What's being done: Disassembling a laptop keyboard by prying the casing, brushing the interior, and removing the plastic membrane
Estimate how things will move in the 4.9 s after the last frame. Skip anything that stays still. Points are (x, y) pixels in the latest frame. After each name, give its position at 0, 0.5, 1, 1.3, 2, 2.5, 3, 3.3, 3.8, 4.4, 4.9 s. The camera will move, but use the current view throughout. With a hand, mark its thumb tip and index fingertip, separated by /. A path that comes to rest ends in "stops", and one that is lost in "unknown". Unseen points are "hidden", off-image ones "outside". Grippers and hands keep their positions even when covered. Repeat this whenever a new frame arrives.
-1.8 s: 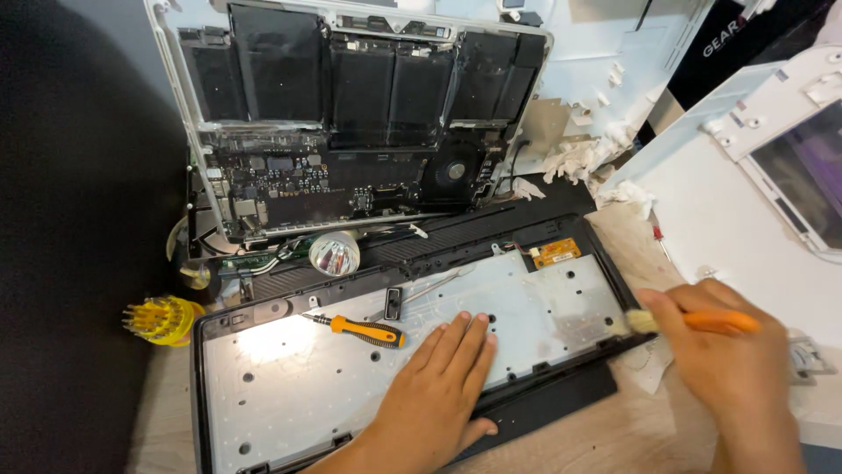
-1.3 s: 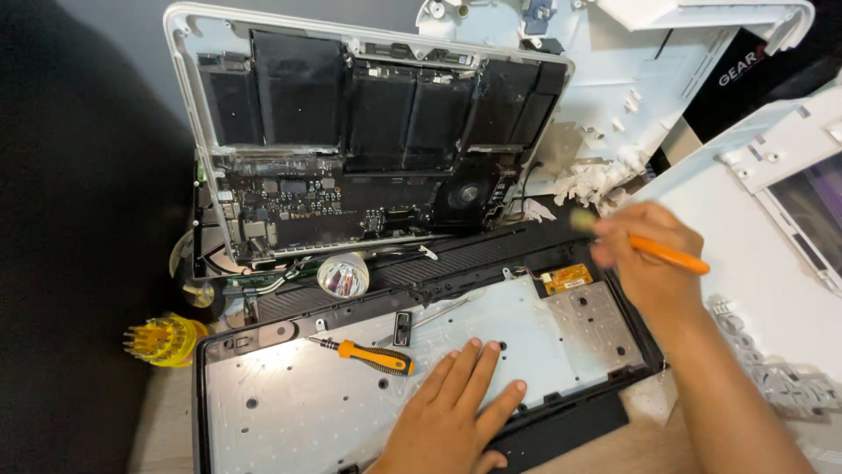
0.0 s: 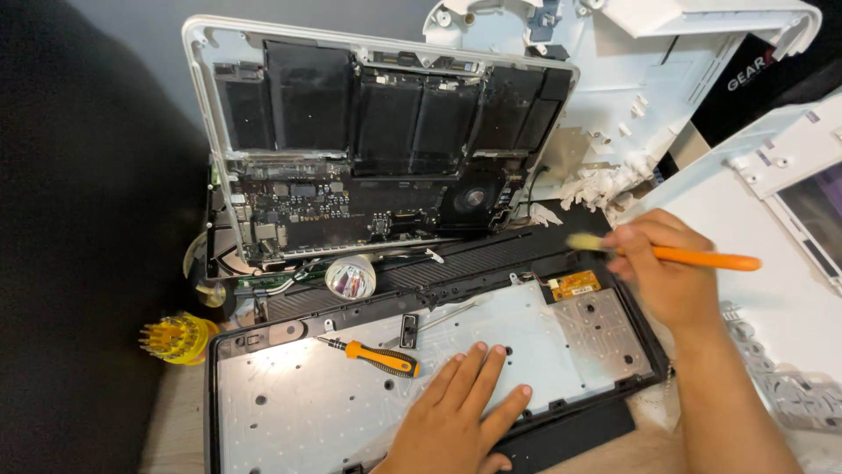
orange-handled brush: (662, 254) (656, 261) (647, 269) (604, 293) (637, 303) (597, 295) (651, 292) (643, 291) (634, 348) (678, 358) (643, 375)
left hand: (502, 466)/(527, 390) (525, 463)/(526, 387) (518, 461)/(524, 388) (518, 461)/(524, 388) (505, 465)/(525, 389) (501, 468)/(526, 388) (501, 470)/(525, 388) (502, 470)/(525, 393) (500, 472)/(522, 392) (504, 471)/(523, 392) (510, 467)/(501, 371)
right hand: (621, 227)/(606, 237) (613, 245)/(615, 286) (606, 243)/(604, 235) (559, 290)/(547, 286) (587, 281)/(584, 302) (555, 282)/(551, 276) (618, 299)/(588, 290) (605, 280)/(587, 288) (593, 352)/(617, 384) (624, 354)/(644, 391) (615, 360)/(596, 371)

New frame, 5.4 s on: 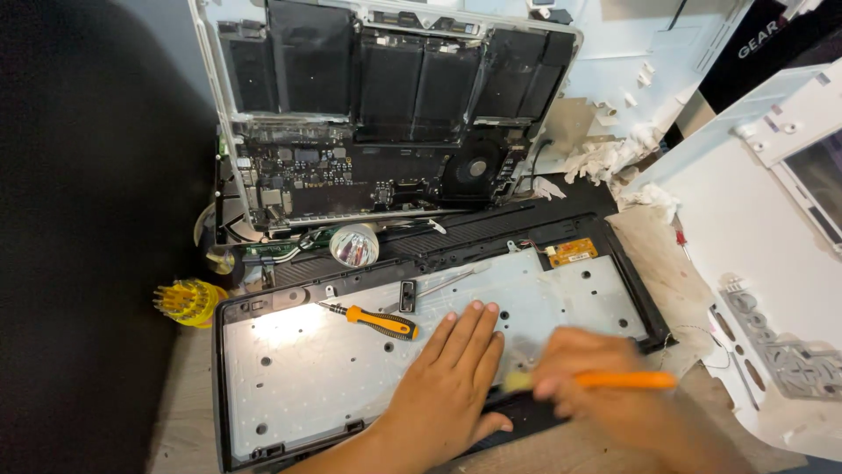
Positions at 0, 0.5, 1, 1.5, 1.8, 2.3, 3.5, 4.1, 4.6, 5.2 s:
orange-handled brush: (588, 381) (595, 336) (576, 303) (575, 341) (640, 326) (618, 318) (607, 294) (612, 305) (659, 277) (665, 287)
orange and black screwdriver: (372, 320) (372, 320) (349, 312) (419, 322) (417, 313) (281, 271) (185, 378) (190, 375) (207, 375) (207, 375)
thin metal pry tool: (446, 283) (446, 283) (446, 283) (446, 283) (446, 283) (446, 283) (207, 329) hidden hidden (241, 338)
opened black keyboard with plastic membrane: (428, 340) (428, 340) (428, 340) (428, 340) (428, 340) (428, 340) (428, 340) (428, 340) (478, 323) (495, 327)
thin black cable: hidden hidden hidden hidden hidden hidden hidden (380, 264) (380, 264) (469, 271)
left hand: (516, 428)/(499, 334) (383, 347)/(377, 289) (340, 322)/(339, 307) (397, 316)/(411, 292) (399, 308)/(400, 303) (281, 280)/(290, 243) (171, 386)/(171, 390) (196, 382)/(183, 387) (282, 339)/(264, 299) (450, 279)/(455, 271)
right hand: (541, 391)/(534, 398) (562, 328)/(549, 338) (530, 296)/(530, 270) (531, 326)/(537, 311) (590, 307)/(593, 288) (580, 315)/(579, 295) (586, 300)/(582, 293) (596, 310)/(581, 292) (677, 261)/(666, 253) (631, 260)/(635, 254)

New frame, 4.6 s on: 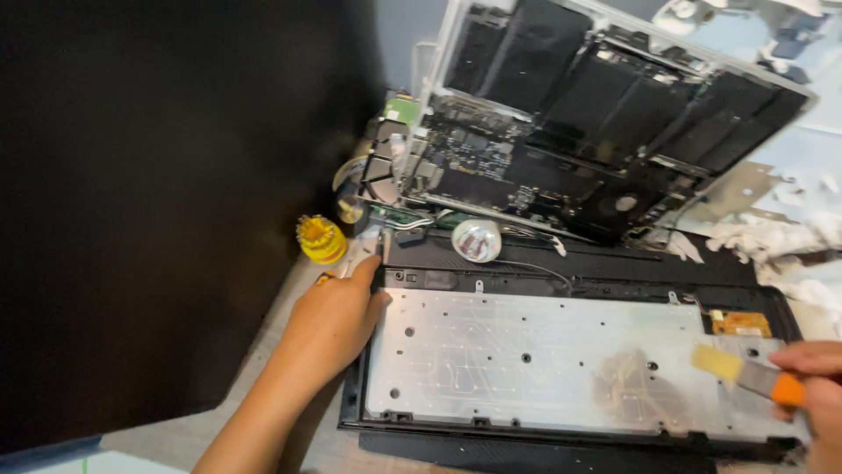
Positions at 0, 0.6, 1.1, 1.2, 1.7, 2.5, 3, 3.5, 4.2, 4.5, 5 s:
orange-handled brush: (781, 386) (811, 402) (797, 392) (800, 390) (795, 389) stops
thin black cable: (537, 269) (604, 306) (649, 250) (646, 259) (618, 272) (600, 289) (454, 242) stops
left hand: (382, 302)/(375, 260) (560, 304)/(568, 299) (587, 230)/(606, 228) (593, 237)/(603, 237) (588, 269)/(597, 265) (565, 286)/(581, 289) (564, 282)/(571, 291) (560, 283)/(576, 297) (556, 288)/(557, 290) (559, 291)/(558, 291) (561, 295)/(566, 303)
right hand: (812, 377)/(800, 363) (778, 358)/(780, 353) (763, 364)/(763, 356) (768, 361)/(762, 354) (765, 360)/(757, 353) (764, 359)/(756, 350) (763, 360)/(756, 353) (760, 359)/(752, 352) stops

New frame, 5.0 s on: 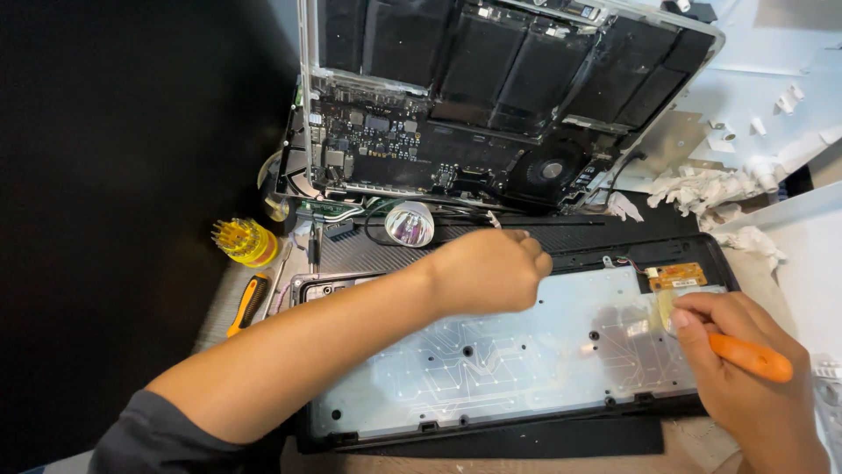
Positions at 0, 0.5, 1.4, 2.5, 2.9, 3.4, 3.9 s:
orange-handled brush: (717, 344) (751, 359) (625, 295) (611, 310) (589, 256) (565, 252) (564, 249)
left hand: (498, 269)/(505, 276) (493, 267)/(495, 269) (498, 272)/(499, 273) (498, 264)/(503, 268) (484, 254)/(499, 269) (489, 255)/(504, 259) (492, 251)/(498, 245)
right hand: (687, 312)/(678, 310) (726, 309)/(713, 306) (547, 290)/(546, 263) (518, 300)/(537, 275) (554, 258)/(561, 232) (532, 260)/(539, 241) (529, 260)/(543, 247)

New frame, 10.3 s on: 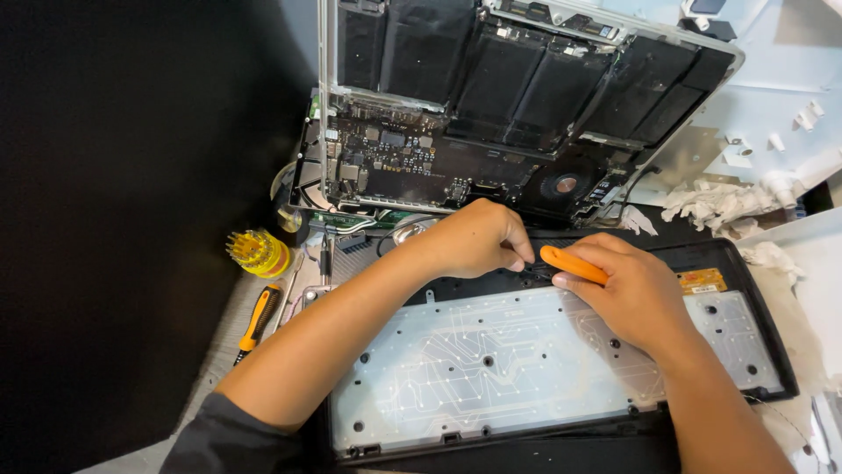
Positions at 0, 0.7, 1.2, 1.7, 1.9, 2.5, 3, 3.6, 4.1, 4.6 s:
orange-handled brush: (600, 276) (599, 277) (606, 280) (596, 288) (596, 290) (589, 290) (587, 280) (578, 279) (579, 273) (581, 280)
right hand: (557, 281)/(561, 261) (563, 282)/(565, 265) (572, 288)/(573, 269) (583, 290)/(560, 279) (577, 288)/(551, 285) (577, 295)/(539, 282) (582, 288)/(545, 285) (564, 283)/(550, 283) (567, 285)/(568, 284) (557, 291)/(541, 286)

